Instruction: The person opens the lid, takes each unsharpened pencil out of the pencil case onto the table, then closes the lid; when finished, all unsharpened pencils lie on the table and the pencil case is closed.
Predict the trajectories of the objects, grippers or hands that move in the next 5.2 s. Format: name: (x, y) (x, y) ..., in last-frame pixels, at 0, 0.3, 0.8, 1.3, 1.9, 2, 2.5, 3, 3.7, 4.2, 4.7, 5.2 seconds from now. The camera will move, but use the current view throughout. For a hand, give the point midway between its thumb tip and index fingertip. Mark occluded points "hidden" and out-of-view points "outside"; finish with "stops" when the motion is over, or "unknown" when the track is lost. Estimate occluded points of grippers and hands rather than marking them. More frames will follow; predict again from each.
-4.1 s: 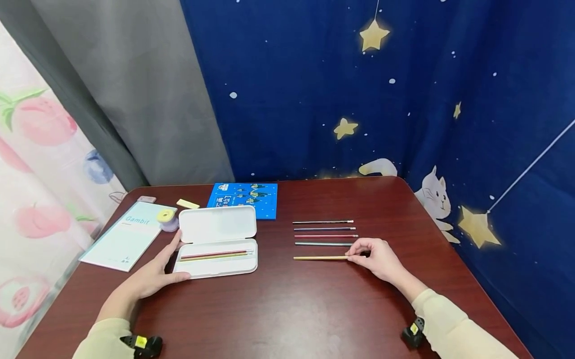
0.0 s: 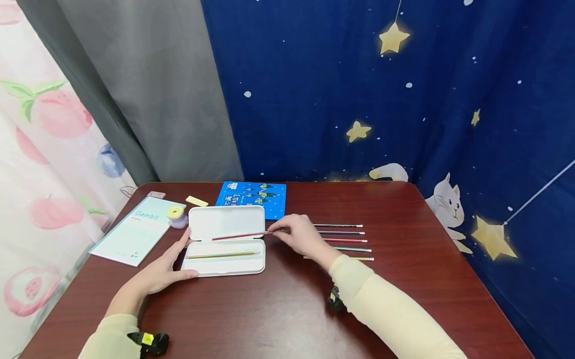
red pencil: (244, 235) (292, 216) (330, 215) stops
yellow pencil: (224, 255) (224, 255) (224, 255) (224, 255) (224, 255) (224, 255) (224, 255) (224, 255) (223, 253) (223, 244) (286, 217) (328, 212)
right hand: (265, 232) (307, 216) (344, 217) (342, 218) (342, 215) (340, 208) (282, 213) (239, 242) (239, 251) (242, 244) (300, 218) (340, 212)

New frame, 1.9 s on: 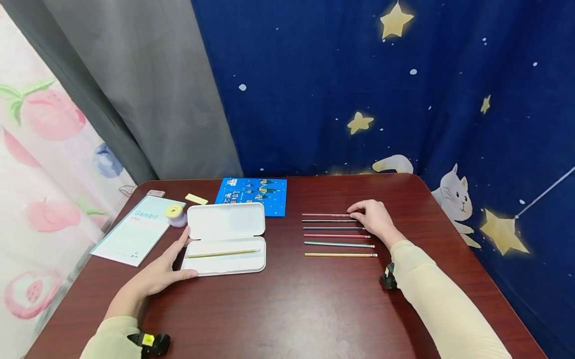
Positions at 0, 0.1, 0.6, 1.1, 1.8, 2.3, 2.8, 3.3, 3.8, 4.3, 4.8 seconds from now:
yellow pencil: (224, 253) (224, 253) (224, 253) (224, 253) (222, 252) (222, 243) (285, 214) (329, 208) stops
right hand: (344, 211) (342, 204) (281, 211) (238, 241) (238, 250) (241, 243) (300, 215) (342, 208) (345, 209) (345, 210) (314, 203)

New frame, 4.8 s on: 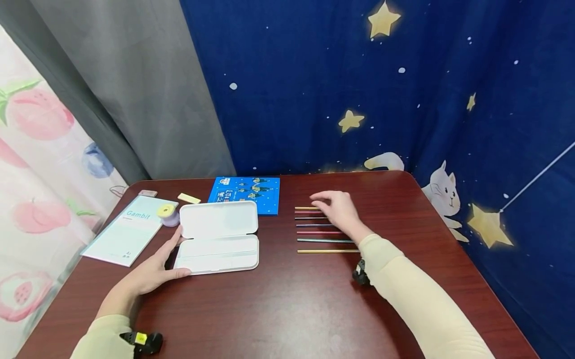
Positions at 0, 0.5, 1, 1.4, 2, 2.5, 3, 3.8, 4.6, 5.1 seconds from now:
light blue pencil: hidden hidden hidden hidden (215, 254) (221, 244) (284, 243) (330, 262) stops
right hand: (306, 201) (240, 249) (231, 257) (231, 253) (231, 253) (239, 243) (301, 242) (345, 262) (346, 263) (336, 252)

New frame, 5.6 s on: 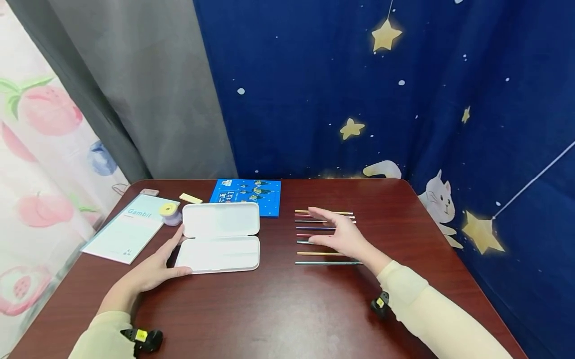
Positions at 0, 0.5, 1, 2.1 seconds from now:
white pencil case: (219, 238) (219, 238) (220, 238) (216, 252)
right hand: (303, 225) (264, 222) (253, 222) (249, 258)

